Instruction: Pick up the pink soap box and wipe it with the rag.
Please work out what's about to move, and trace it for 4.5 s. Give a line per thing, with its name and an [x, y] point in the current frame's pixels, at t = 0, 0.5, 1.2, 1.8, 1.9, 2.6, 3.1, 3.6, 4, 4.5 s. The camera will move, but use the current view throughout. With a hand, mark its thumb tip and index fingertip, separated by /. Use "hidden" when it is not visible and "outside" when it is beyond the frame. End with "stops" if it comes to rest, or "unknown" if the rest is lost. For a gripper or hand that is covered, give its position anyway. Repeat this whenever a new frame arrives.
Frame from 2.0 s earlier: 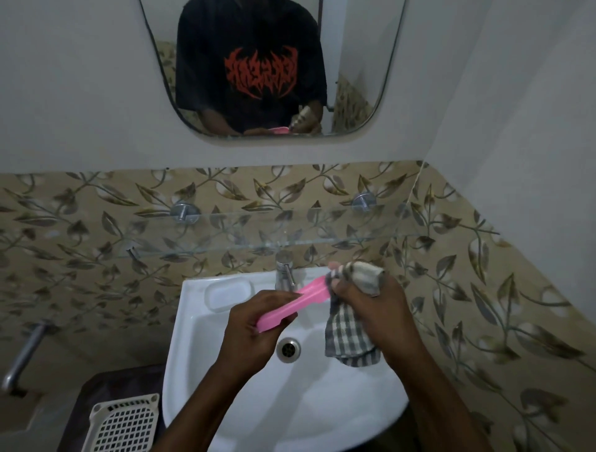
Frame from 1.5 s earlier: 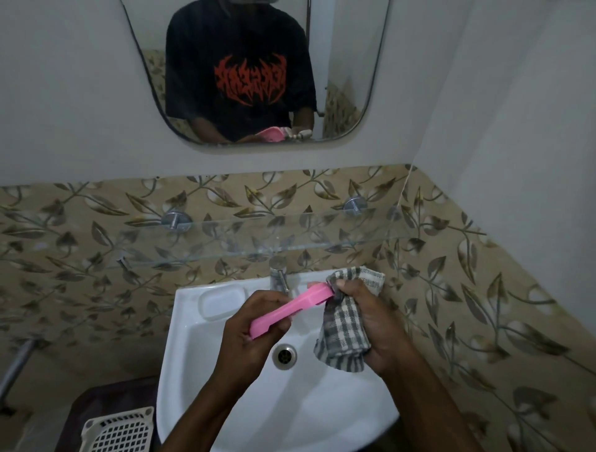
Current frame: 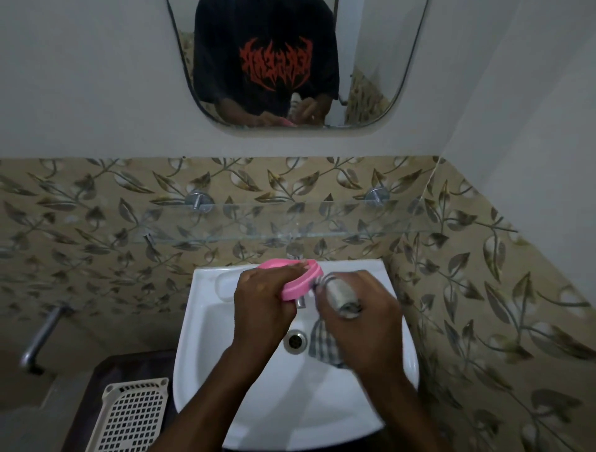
pink soap box: [293, 277] [293, 282] [290, 273] [288, 275] [283, 270] [286, 276] [320, 289] [317, 273] [315, 267] [313, 266]
checkered rag: [333, 317] [350, 297] [339, 304] [336, 302] [327, 321] [333, 311] [348, 316] [360, 300] [338, 298] [309, 333]
left hand: [291, 287]/[307, 265] [287, 307]/[310, 282] [286, 298]/[303, 274] [286, 304]/[308, 279] [286, 302]/[307, 277] [288, 305]/[307, 280] [327, 294]/[331, 275] [317, 286]/[309, 268] [297, 287]/[309, 268] [303, 286]/[309, 274]
right hand: [321, 294]/[327, 282] [343, 289]/[330, 277] [335, 293]/[326, 280] [320, 280]/[326, 282] [313, 284]/[320, 282] [321, 277]/[326, 282] [345, 275]/[326, 277] [358, 268]/[355, 268] [330, 277]/[339, 272] [301, 303]/[306, 293]

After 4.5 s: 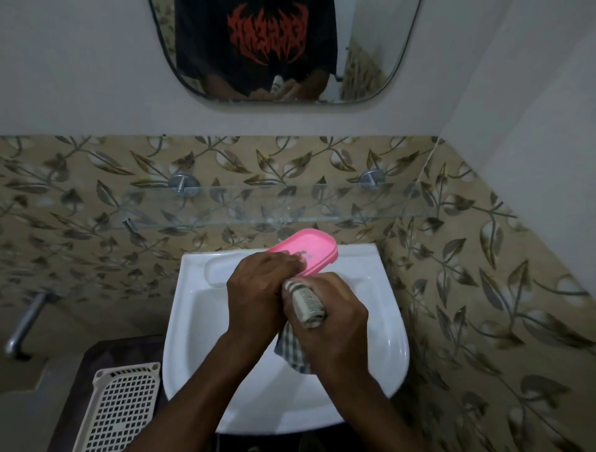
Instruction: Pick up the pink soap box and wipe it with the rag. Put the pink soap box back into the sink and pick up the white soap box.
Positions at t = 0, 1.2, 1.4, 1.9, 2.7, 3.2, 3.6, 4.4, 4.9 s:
pink soap box: [304, 253] [313, 278] [312, 306] [298, 324] [331, 309] [342, 258] stops
checkered rag: [299, 324] [359, 302] [359, 300] [320, 292] [354, 358] [366, 285] [361, 286] [313, 345] [319, 366]
left hand: [293, 274]/[300, 262] [250, 263]/[265, 299] [272, 252]/[327, 275] [287, 268]/[313, 265] [305, 294]/[310, 283] [328, 264]/[335, 260] [329, 260]/[325, 260] [228, 288]/[202, 261] [228, 291]/[205, 264]
right hand: [291, 293]/[295, 282] [349, 271]/[354, 265] [338, 274]/[342, 266] [304, 285]/[307, 283] [340, 327]/[350, 340] [364, 260]/[371, 261] [357, 262]/[359, 269] [302, 324]/[303, 326] [306, 345]/[316, 342]

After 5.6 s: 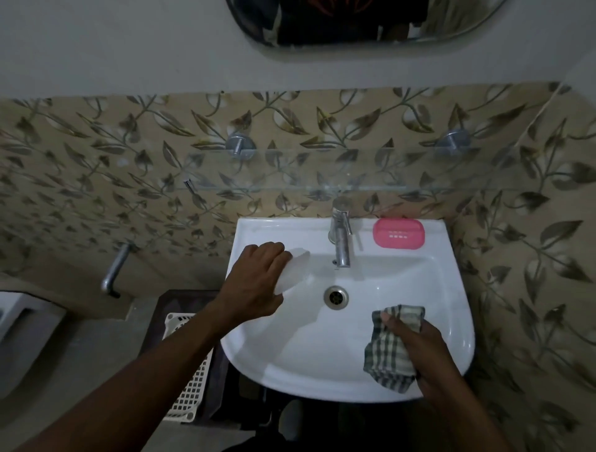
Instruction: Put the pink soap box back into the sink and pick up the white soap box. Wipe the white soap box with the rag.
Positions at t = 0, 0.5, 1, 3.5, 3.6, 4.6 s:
checkered rag: [392, 347] [391, 339] [376, 320] [300, 243] [315, 259] [313, 257]
white soap box with purple label: [291, 270] [295, 269] [299, 267] [290, 240] [290, 236] [294, 243]
left hand: [278, 294]/[285, 255] [285, 269]/[304, 257] [300, 294]/[279, 251] [262, 192]/[318, 202] [258, 195]/[308, 210] [265, 201]/[298, 214]
right hand: [382, 315]/[382, 317] [384, 308]/[382, 309] [366, 293]/[364, 292] [280, 229]/[286, 231] [290, 244]/[302, 247] [312, 250]/[318, 251]

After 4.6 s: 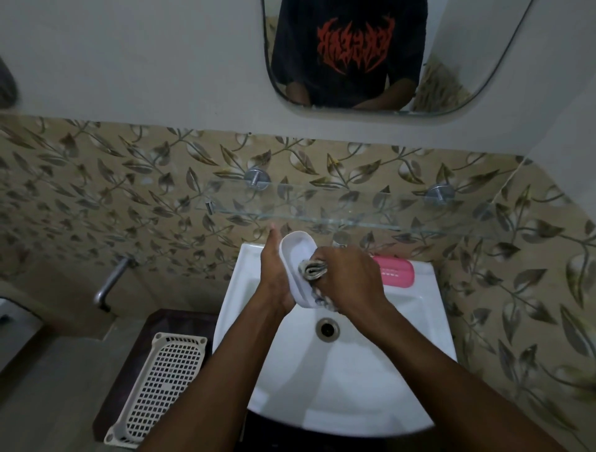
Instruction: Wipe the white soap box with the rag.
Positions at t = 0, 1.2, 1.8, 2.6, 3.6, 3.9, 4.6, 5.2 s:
checkered rag: [316, 280] [308, 295] [298, 298] [312, 321] [340, 291] [323, 293] [306, 297] [335, 317]
white soap box with purple label: [299, 267] [299, 259] [292, 252] [299, 252] [304, 265] [315, 265] [316, 254] [300, 260]
left hand: [279, 226]/[306, 241] [281, 218]/[302, 231] [279, 239]/[289, 235] [281, 227]/[312, 239] [279, 230]/[317, 244] [303, 248]/[320, 242] [307, 241]/[312, 246] [288, 232]/[312, 238]
right hand: [316, 273]/[321, 275] [324, 301]/[309, 283] [276, 279]/[286, 251] [299, 298]/[293, 286] [362, 266]/[347, 275] [357, 307]/[340, 297] [311, 294]/[297, 281] [314, 291]/[312, 278]

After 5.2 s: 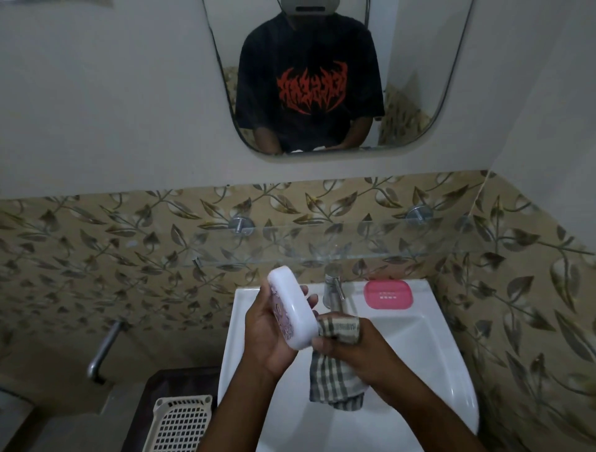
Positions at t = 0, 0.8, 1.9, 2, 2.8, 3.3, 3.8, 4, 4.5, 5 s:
checkered rag: [336, 363] [339, 294] [336, 319] [340, 302] [344, 325] [334, 331] [353, 318] [357, 304] [359, 307] [358, 319]
white soap box with purple label: [292, 307] [320, 312] [301, 291] [302, 293] [292, 298] [290, 297] [299, 289] [320, 288] [321, 293] [315, 291]
left hand: [276, 282]/[302, 281] [297, 287]/[314, 287] [270, 274]/[295, 269] [271, 275]/[299, 270] [259, 260]/[278, 267] [259, 280]/[269, 281] [262, 270]/[277, 274] [298, 262]/[304, 286] [295, 262]/[305, 294] [270, 263]/[299, 280]
right hand: [311, 339]/[307, 325] [332, 293]/[329, 281] [324, 315]/[318, 298] [330, 297]/[327, 281] [324, 296]/[327, 286] [324, 286]/[336, 288] [341, 275]/[341, 272] [328, 275]/[336, 275] [343, 270]/[355, 265] [349, 272]/[354, 271]

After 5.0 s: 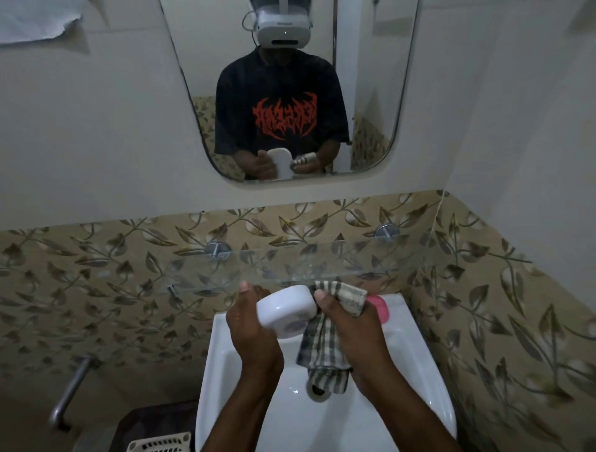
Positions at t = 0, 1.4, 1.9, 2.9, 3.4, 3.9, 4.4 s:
checkered rag: [329, 336] [331, 313] [342, 313] [302, 341] [304, 359] [257, 302] [258, 325]
white soap box with purple label: [287, 311] [291, 301] [302, 311] [273, 326] [250, 350] [204, 405] [214, 405]
left hand: [243, 286]/[271, 301] [259, 282]/[270, 311] [279, 287]/[291, 315] [248, 288]/[254, 330] [208, 316]/[227, 334] [154, 379]/[180, 394] [171, 371]/[200, 393]
right hand: [318, 291]/[323, 289] [323, 273]/[331, 274] [324, 279]/[326, 273] [290, 321]/[293, 303] [287, 319]/[292, 332] [269, 316]/[261, 301] [250, 348]/[254, 338]

